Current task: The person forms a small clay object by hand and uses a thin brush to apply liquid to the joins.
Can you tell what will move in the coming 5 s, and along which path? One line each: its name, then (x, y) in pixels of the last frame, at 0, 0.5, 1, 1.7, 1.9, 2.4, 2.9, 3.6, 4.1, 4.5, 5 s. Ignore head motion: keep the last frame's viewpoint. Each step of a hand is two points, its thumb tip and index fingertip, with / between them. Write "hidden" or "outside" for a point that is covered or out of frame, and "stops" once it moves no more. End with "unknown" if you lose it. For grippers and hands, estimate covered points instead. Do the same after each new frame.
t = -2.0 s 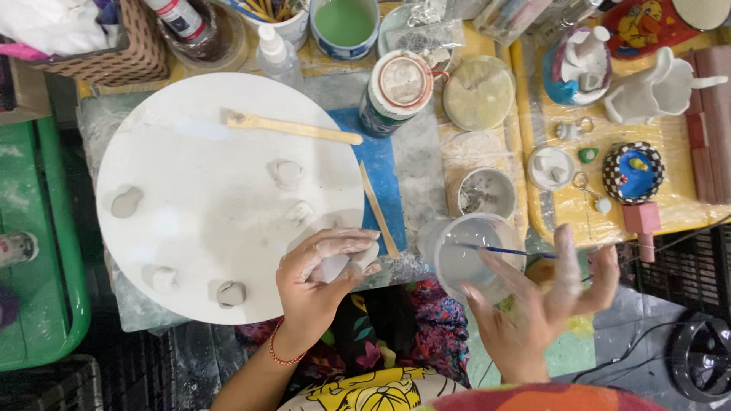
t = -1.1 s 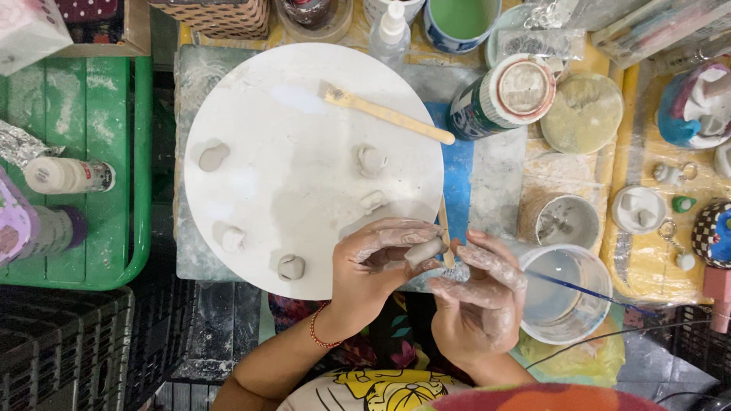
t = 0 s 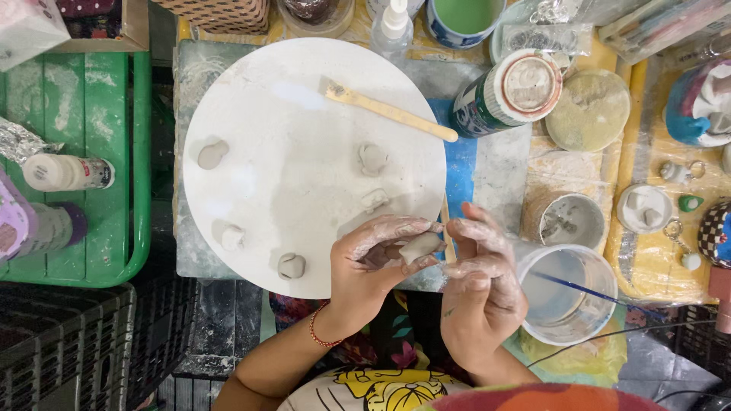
small elongated grey clay piece: (420, 247) (415, 242) (419, 241) (432, 261) (437, 271) (440, 281) (444, 284) (440, 293) (437, 297) (429, 299) (422, 299)
left hand: (425, 261)/(422, 226) (419, 259)/(412, 211) (421, 255)/(393, 193) (436, 269)/(416, 222) (444, 277)/(431, 245) (441, 286)/(442, 258) (446, 287)/(440, 270) (451, 304)/(446, 273) (445, 304)/(442, 276) (440, 315)/(436, 275) (437, 316)/(436, 284)
right hand: (475, 272)/(451, 270) (426, 293)/(435, 231) (413, 302)/(424, 235) (451, 253)/(431, 242) (474, 255)/(430, 247) (480, 273)/(431, 261) (484, 276)/(436, 263) (477, 300)/(436, 269) (471, 287)/(423, 294) (448, 308)/(427, 292) (452, 300)/(438, 291)

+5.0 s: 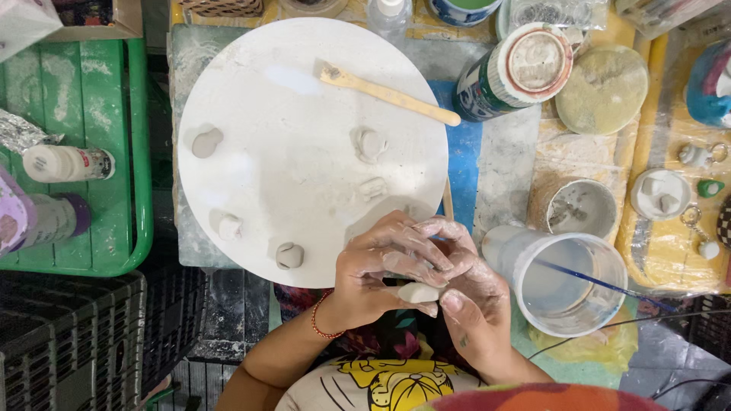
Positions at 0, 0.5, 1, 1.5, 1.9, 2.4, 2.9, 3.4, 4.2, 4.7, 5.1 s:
small elongated grey clay piece: (418, 293) (424, 290) (430, 289) (434, 284) (443, 286) (445, 287) (449, 284) (433, 292) (441, 292) (452, 285) (445, 294)
left hand: (434, 311)/(433, 278) (435, 309)/(438, 277) (438, 302)/(444, 275) (440, 287)/(450, 262) (440, 292)/(452, 270) (442, 308)/(448, 270) (443, 309)/(445, 258) (438, 313)/(439, 273) (448, 303)/(449, 274) (448, 306)/(459, 272) (439, 308)/(453, 276)
right hand: (450, 295)/(435, 285) (460, 282)/(440, 288) (454, 303)/(445, 271) (452, 271)/(440, 244) (473, 259)/(447, 266) (469, 269)/(434, 248) (476, 265)/(454, 266) (456, 291)/(436, 274) (446, 301)/(440, 279) (461, 290)/(444, 260) (469, 291)/(437, 257)

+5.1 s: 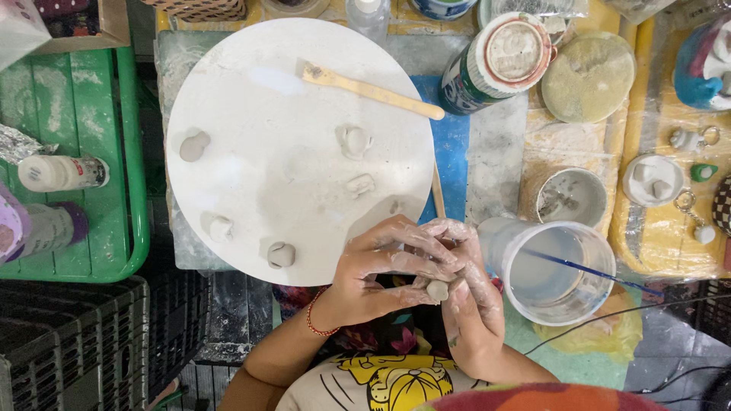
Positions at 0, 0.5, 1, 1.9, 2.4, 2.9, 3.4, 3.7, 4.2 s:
small elongated grey clay piece: (435, 290) (402, 260) (411, 258) (411, 260) (412, 279) (415, 284) (423, 290) (424, 283) (428, 280)
left hand: (430, 305)/(443, 272) (409, 280)/(406, 248) (423, 280)/(419, 245) (424, 283)/(410, 248) (415, 312)/(411, 270) (416, 318)/(415, 273) (424, 314)/(429, 272) (425, 317)/(438, 266) (424, 313)/(436, 264)
right hand: (459, 287)/(427, 254) (451, 342)/(456, 280) (566, 289)/(555, 266) (480, 323)/(500, 328) (444, 286)/(451, 272) (434, 285)/(428, 281) (422, 302)/(432, 283) (435, 281)/(436, 274) (441, 285)/(420, 246)

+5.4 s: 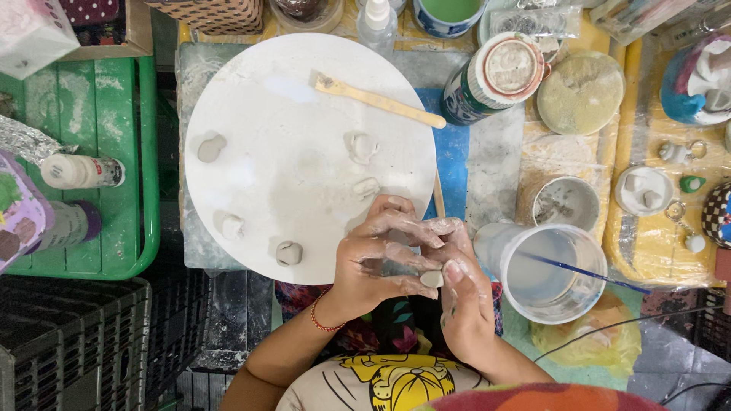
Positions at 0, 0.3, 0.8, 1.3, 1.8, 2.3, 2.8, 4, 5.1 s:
small elongated grey clay piece: (432, 279) (431, 280) (436, 275) (432, 278) (433, 280) (431, 275) (428, 273) (431, 277) (418, 270)
right hand: (451, 265)/(414, 259) (453, 279)/(425, 267) (460, 261)/(424, 251) (458, 267)/(428, 249) (462, 262)/(433, 252) (469, 260)/(432, 248) (444, 275)/(424, 262) (441, 284)/(428, 264) (431, 275)/(426, 260)

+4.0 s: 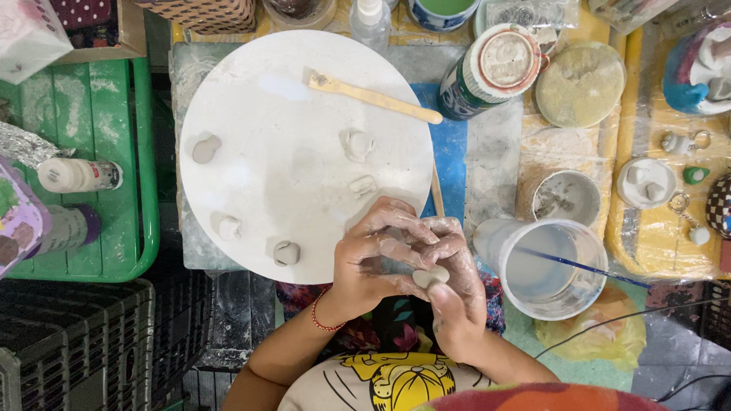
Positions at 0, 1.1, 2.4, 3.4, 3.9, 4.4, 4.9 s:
small elongated grey clay piece: (431, 276) (417, 269) (396, 247) (424, 255) (404, 243) stops
left hand: (418, 301)/(424, 260) (419, 291)/(422, 258) (413, 260)/(387, 206) (420, 269)/(408, 249) (407, 259)/(401, 229) stops
right hand: (440, 283)/(428, 263) (430, 274)/(425, 259) (416, 280)/(446, 269) (419, 249)/(432, 239) (451, 251)/(440, 236) (442, 234)/(440, 232) (454, 231)/(439, 226)

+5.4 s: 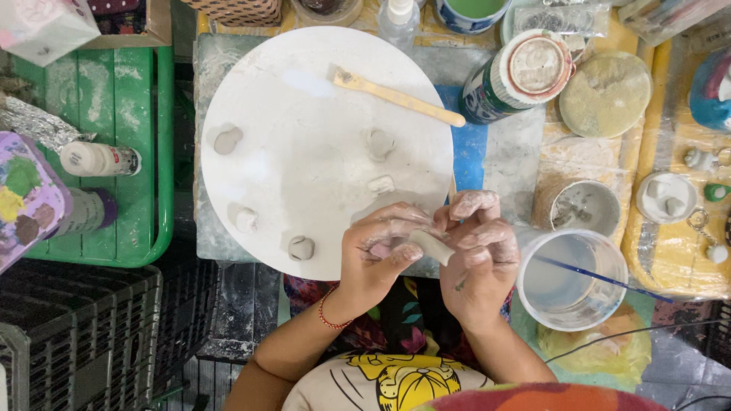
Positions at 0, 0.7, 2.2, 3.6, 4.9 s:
left hand: (421, 252)/(428, 231) (424, 255)/(428, 230) (424, 254)/(446, 249) (422, 242)/(444, 236) (422, 234)/(431, 252)
right hand: (471, 249)/(462, 246) (491, 249)/(476, 242) (423, 258)/(439, 245) (413, 251)/(426, 228) (415, 254)/(428, 224)

